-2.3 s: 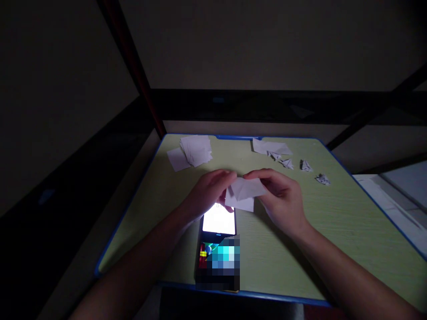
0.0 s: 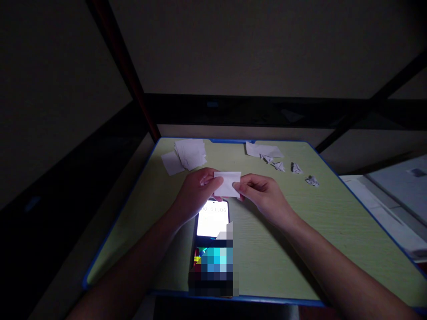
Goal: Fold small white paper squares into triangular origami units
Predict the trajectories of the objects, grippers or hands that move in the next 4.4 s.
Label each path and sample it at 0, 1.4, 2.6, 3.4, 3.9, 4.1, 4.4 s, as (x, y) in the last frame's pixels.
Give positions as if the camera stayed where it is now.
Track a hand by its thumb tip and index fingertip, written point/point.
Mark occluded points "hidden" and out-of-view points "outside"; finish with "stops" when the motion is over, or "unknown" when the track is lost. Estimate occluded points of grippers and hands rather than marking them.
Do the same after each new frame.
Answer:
left hand: (225, 181)/(226, 181) (231, 191)/(229, 196) (229, 186)/(230, 195) (229, 185)/(228, 195) (225, 182)/(223, 194) (225, 182)/(220, 195) (222, 180)/(217, 192)
right hand: (234, 185)/(236, 191) (238, 182)/(236, 183) (239, 182)/(240, 188) (241, 180)/(238, 186) (240, 179)/(239, 187) (240, 179)/(240, 184) (235, 183)/(238, 192)

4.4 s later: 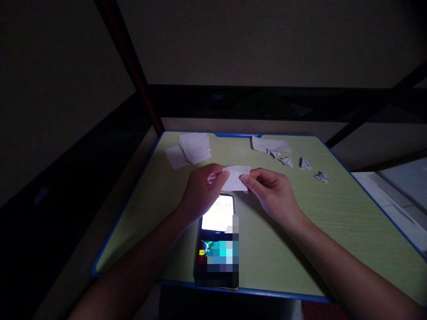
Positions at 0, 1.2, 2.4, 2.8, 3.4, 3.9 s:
left hand: (228, 174)/(223, 186) (234, 177)/(230, 190) (236, 179)/(235, 188) (235, 178)/(235, 187) (229, 173)/(227, 181) (229, 174)/(227, 184)
right hand: (241, 177)/(244, 186) (250, 172)/(248, 180) (246, 180)/(255, 194) (246, 180)/(259, 197) (245, 182)/(254, 196) (244, 183)/(251, 194)

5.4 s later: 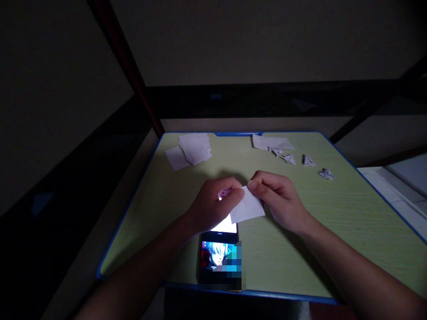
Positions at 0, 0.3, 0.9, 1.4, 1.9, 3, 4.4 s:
small white folded paper: (247, 205) (240, 184) (241, 184) (241, 184) (243, 190) (239, 200) (237, 180)
left hand: (244, 192)/(241, 204) (235, 179)/(235, 191) (235, 178)/(236, 188) (237, 175)/(240, 184) (238, 186)/(240, 191) (238, 181)/(239, 185) (232, 169)/(238, 179)
right hand: (249, 184)/(255, 200) (242, 185)/(244, 184) (246, 185)/(246, 178) (249, 183)/(245, 179) (246, 180)/(245, 179) (241, 187)/(249, 196) (245, 191)/(236, 178)

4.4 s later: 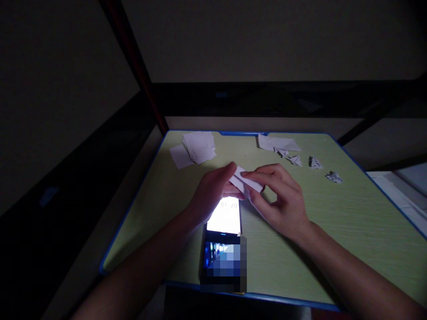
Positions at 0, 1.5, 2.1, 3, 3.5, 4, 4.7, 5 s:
small white folded paper: (243, 180) (247, 184) (247, 184) (250, 187) (248, 191) (246, 190) (244, 184) (240, 181)
left hand: (238, 169)/(243, 180) (246, 182)/(247, 185) (242, 179)/(243, 185) (242, 182)/(242, 182) (241, 182)/(241, 182) (239, 180)/(244, 174) (236, 176)/(240, 168) (236, 176)/(240, 166)
right hand: (250, 192)/(242, 178) (252, 178)/(250, 178) (253, 176)/(247, 177) (260, 174)/(250, 175) (250, 182)/(247, 184) (249, 180)/(246, 184) (259, 174)/(253, 172) (251, 183)/(248, 179)

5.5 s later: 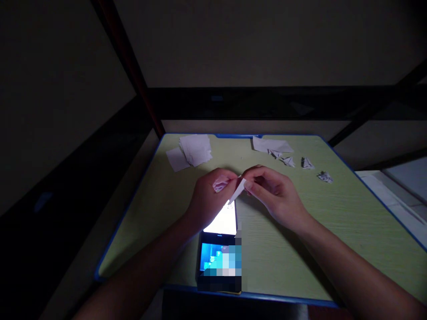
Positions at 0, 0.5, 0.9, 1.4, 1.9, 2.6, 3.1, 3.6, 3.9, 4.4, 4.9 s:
small white folded paper: (237, 189) (235, 188) (237, 183) (236, 183) (233, 174) (240, 177) (240, 180) (240, 181) (240, 183) (239, 191) (242, 195)
left hand: (236, 182)/(237, 181) (232, 178)/(232, 179) (231, 179)/(232, 171) (240, 189)/(243, 171) (238, 182)/(238, 175) (240, 185)/(241, 180) (240, 184)/(243, 187) (240, 185)/(244, 189) (242, 186)/(245, 189) (236, 181)/(238, 184) (237, 183)/(236, 190)

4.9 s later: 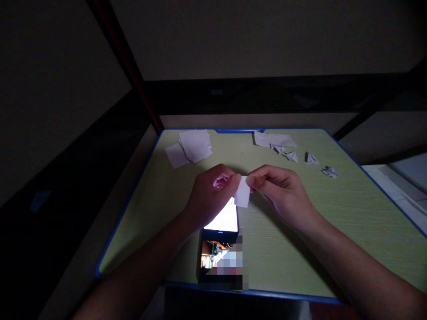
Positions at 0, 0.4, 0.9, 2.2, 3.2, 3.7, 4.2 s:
small white folded paper: (243, 191) (244, 186) (242, 188) (249, 188) (241, 185) (242, 175) (244, 180)
left hand: (238, 179)/(237, 187) (241, 180)/(241, 186) (239, 180)/(237, 186) (246, 186)/(246, 190) (234, 178)/(234, 181) (240, 179)/(238, 181) (239, 178)/(239, 183)
right hand: (247, 179)/(248, 184) (251, 176)/(251, 180) (248, 178)/(250, 182) (252, 176)/(251, 176) (243, 181)/(245, 183) (248, 175)/(251, 179) (248, 175)/(249, 176)

